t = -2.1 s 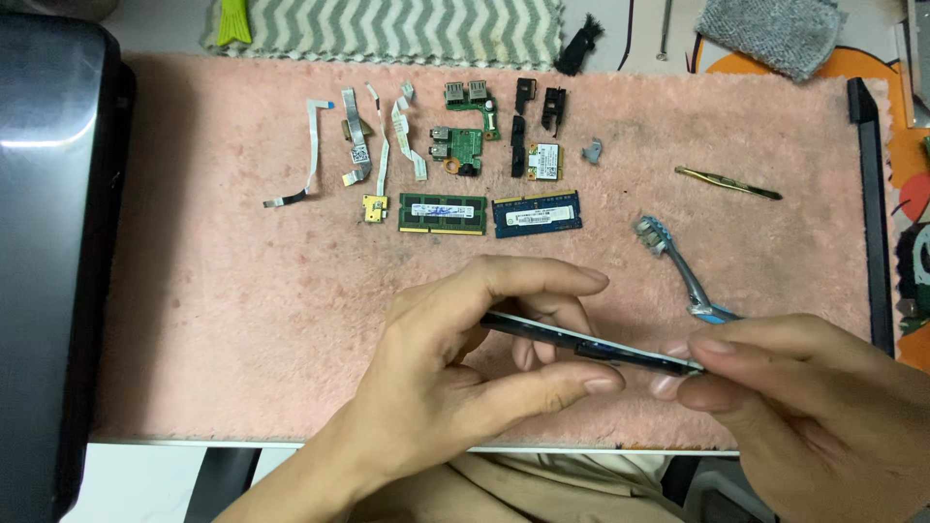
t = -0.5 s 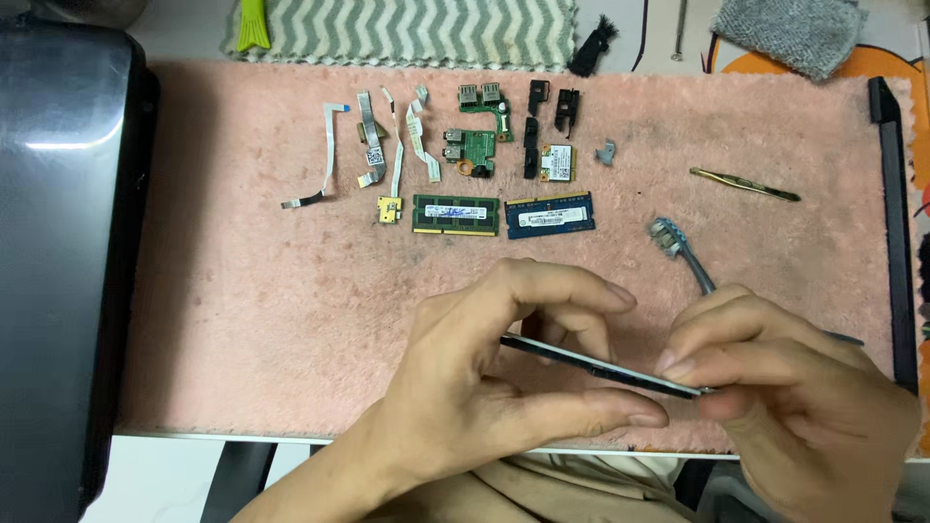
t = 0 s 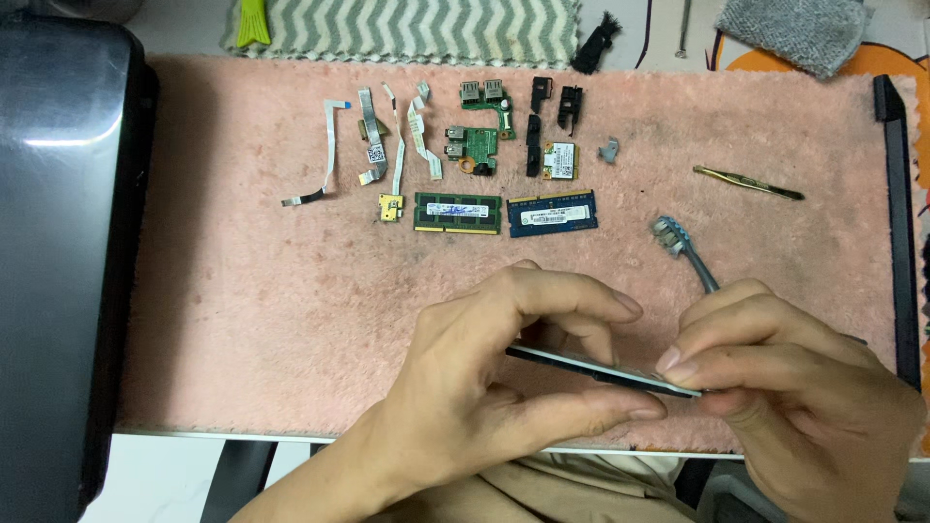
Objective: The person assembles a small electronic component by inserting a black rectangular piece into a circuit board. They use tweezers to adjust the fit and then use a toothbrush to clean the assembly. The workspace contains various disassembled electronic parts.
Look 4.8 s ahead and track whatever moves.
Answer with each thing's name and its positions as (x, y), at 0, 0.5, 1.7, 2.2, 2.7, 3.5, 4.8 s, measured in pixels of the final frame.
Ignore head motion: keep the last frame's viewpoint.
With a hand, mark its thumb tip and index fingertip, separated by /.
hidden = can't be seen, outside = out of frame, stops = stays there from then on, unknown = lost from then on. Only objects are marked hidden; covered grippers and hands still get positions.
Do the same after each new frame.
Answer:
long black button bracket with blue circuit board: (602, 369) (599, 374) (598, 365) (610, 380) (597, 351) (581, 329) (586, 325)
small black rectangular button cover: (644, 385) (638, 388) (642, 380) (652, 390) (650, 366) (601, 328) (758, 398)
left hand: (635, 418)/(617, 308) (630, 412)/(616, 323) (646, 431)/(607, 306) (607, 392)/(620, 347) (611, 374)/(593, 284) (566, 353)/(612, 326) (598, 346)/(608, 304)
right hand: (712, 391)/(672, 374) (694, 383)/(665, 373) (701, 381)/(669, 373) (704, 379)/(678, 373) (692, 363)/(672, 346) (632, 353)/(603, 304) (762, 395)/(726, 367)

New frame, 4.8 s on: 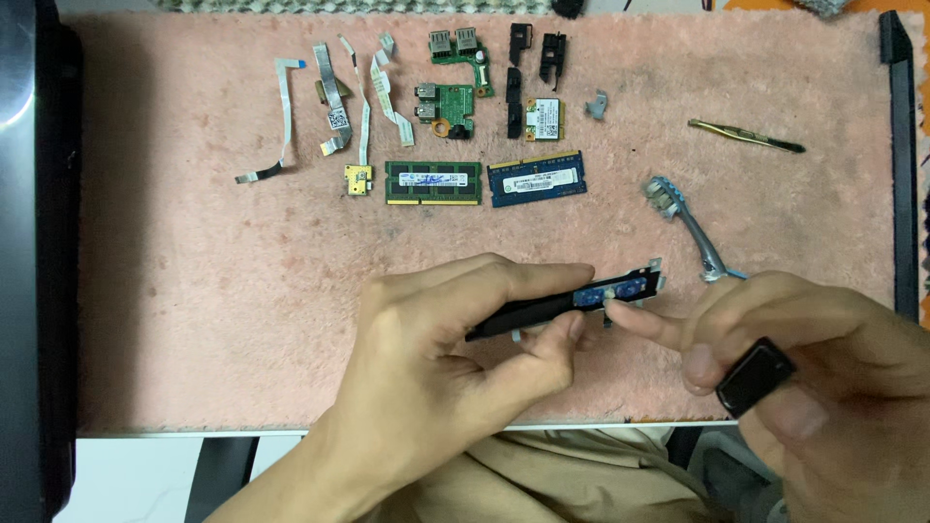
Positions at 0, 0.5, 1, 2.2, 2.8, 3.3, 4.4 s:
long black button bracket with blue circuit board: (564, 304) (558, 302) (563, 297) (547, 291) (542, 290) (542, 285) (525, 292)
small black rectangular button cover: (754, 376) (742, 360) (735, 356) (773, 330) (789, 333) (827, 310) (775, 283)
left hand: (578, 326)/(588, 279) (572, 320)/(582, 273) (573, 316)/(583, 276) (564, 310)/(577, 268) (557, 312)/(566, 270) (558, 298)/(564, 270) (555, 329)/(566, 273)
right hand: (759, 373)/(718, 343) (753, 359)/(702, 338) (740, 356)/(699, 340) (785, 320)/(744, 317) (800, 326)/(755, 315) (839, 301)/(784, 294) (800, 283)/(739, 268)

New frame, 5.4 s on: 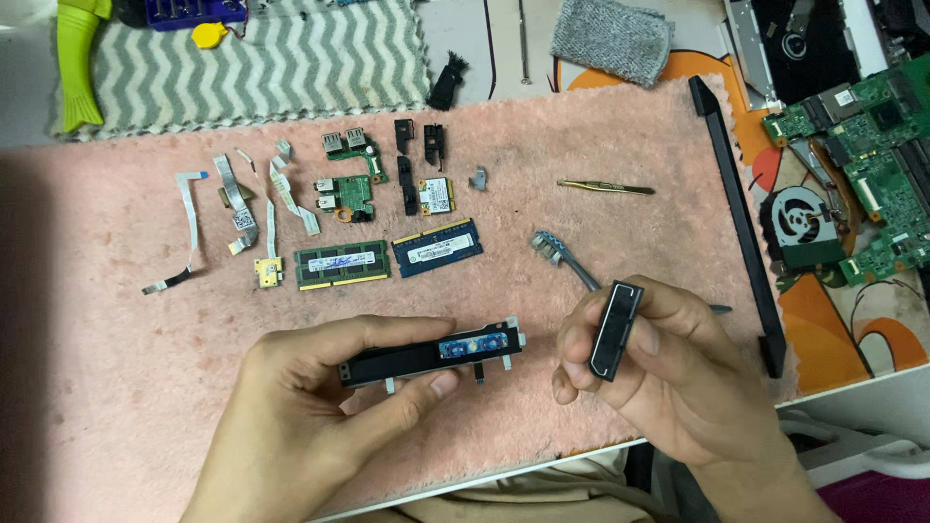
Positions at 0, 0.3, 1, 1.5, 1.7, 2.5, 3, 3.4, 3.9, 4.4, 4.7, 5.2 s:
small black rectangular button cover: (615, 330) (614, 331) (603, 333) (586, 334) (567, 335) (517, 381) (539, 368) (541, 365) (483, 367) (483, 437) (487, 442) (456, 409)
left hand: (448, 385)/(457, 333) (443, 382)/(452, 327) (457, 382)/(467, 346) (451, 365)/(458, 352) (479, 398)/(477, 378) (449, 420)/(459, 388) (454, 394)/(444, 392) (456, 396)/(445, 386) (445, 381)/(458, 350) (467, 450)/(477, 431) (468, 461)/(464, 434) (437, 434)/(435, 414)
right hand: (631, 331)/(588, 317) (629, 331)/(588, 320) (617, 336)/(578, 321) (598, 336)/(561, 328) (576, 341)/(552, 332) (529, 396)/(545, 361) (543, 387)/(560, 354) (548, 387)/(560, 347) (498, 372)/(479, 315) (499, 466)/(469, 402) (506, 455)/(484, 384) (565, 347)/(549, 315)

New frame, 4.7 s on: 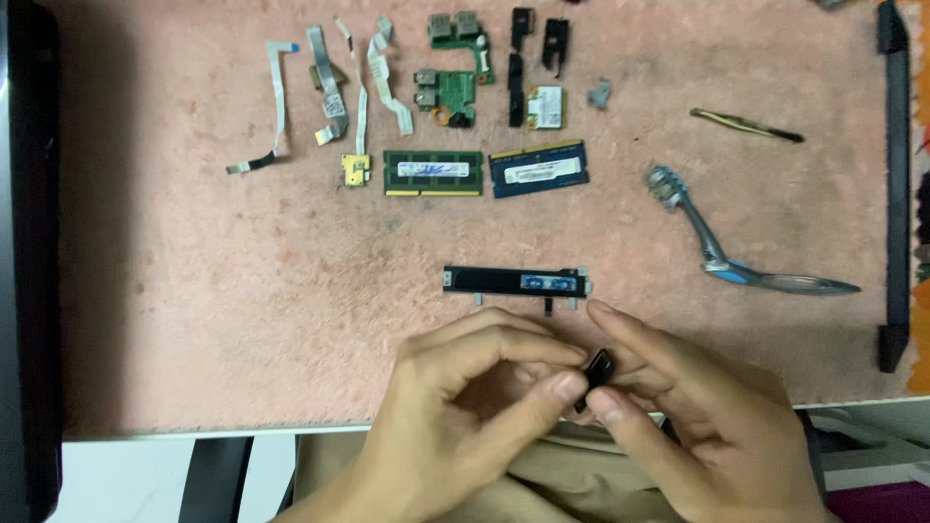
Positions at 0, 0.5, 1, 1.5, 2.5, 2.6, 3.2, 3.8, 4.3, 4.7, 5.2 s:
small black rectangular button cover: (593, 378) (586, 335) (541, 311) (556, 338) (545, 334) (545, 334) (537, 335) (535, 342) (526, 342) (531, 346) (537, 343)
gold tweezers: (745, 125) (745, 125) (742, 119) (711, 311) (660, 352) (657, 351) (650, 377) (656, 367) (642, 377) (649, 363) (651, 338)
left hand: (584, 393)/(580, 365) (562, 359)/(560, 338) (533, 342)/(498, 348) (519, 358)/(524, 365) (510, 353)/(522, 361) (513, 355)/(522, 361) (511, 352)/(525, 356) (509, 358)/(522, 362) (500, 358)/(513, 367) (490, 359)/(509, 363) (496, 353)/(520, 352)
right hand: (601, 395)/(585, 319) (699, 291)/(688, 252) (749, 129)/(752, 106) (680, 322)/(675, 292) (639, 346)/(631, 355) (630, 348)/(621, 354) (625, 371)/(613, 376) (625, 374)/(615, 385) (635, 408)/(603, 375) (622, 375)/(618, 362) (641, 344)/(631, 328)

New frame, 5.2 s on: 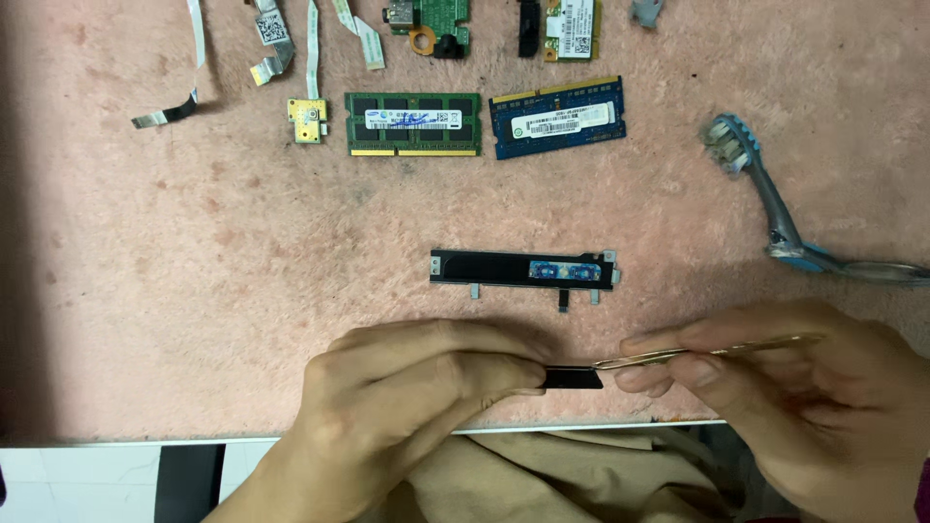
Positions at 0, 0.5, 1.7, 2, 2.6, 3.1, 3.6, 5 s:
long black button bracket with blue circuit board: (523, 269) (523, 269) (523, 269) (525, 271) (529, 281) (528, 282) (528, 284) (545, 291)
small black rectangular button cover: (564, 378) (581, 362) (593, 314) (573, 285) (561, 289) (573, 294) stops
gold tweezers: (706, 350) (754, 326) (841, 140) stops
left hand: (506, 396)/(539, 384) (498, 390)/(554, 361) (510, 347)/(549, 288) (525, 292)/(505, 245) (514, 293)/(498, 270) (527, 304)/(527, 297) (539, 306)/(539, 286) (551, 311)/(547, 263)
right hand: (692, 357)/(680, 335) (735, 336)/(730, 310) (621, 323)/(626, 314) (591, 304)/(606, 299) (598, 308)/(589, 310) (617, 320)/(592, 299) (609, 303)/(615, 319) (646, 308)/(613, 305)

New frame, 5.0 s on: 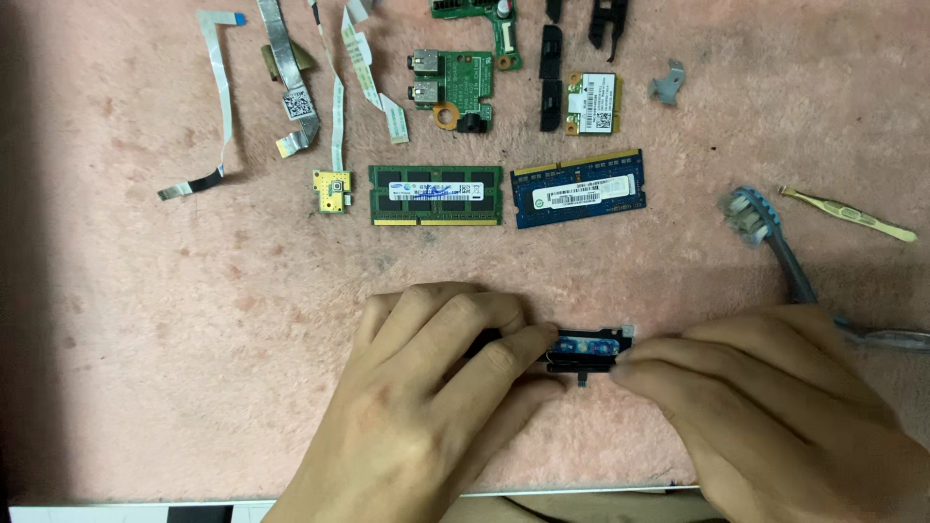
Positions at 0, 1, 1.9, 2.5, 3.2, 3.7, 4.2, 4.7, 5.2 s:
small black rectangular button cover: (581, 363) (579, 353) (582, 356) (581, 356) (576, 349) (585, 364) (608, 496) (604, 442) (610, 381)
left hand: (560, 378)/(556, 330) (554, 361)/(551, 331) (550, 365)/(548, 358) (531, 385)/(551, 351) (551, 374)/(550, 336) (563, 395)/(558, 346) outside/(612, 505) (589, 493)/(618, 417) (564, 421)/(557, 395)
right hand: (656, 373)/(622, 367) (669, 369)/(602, 360) (623, 354)/(598, 344) (618, 365)/(604, 345) (621, 369)/(605, 341) (637, 363)/(640, 359) (614, 499)/(645, 455) (649, 428)/(646, 425) (643, 386)/(626, 351)

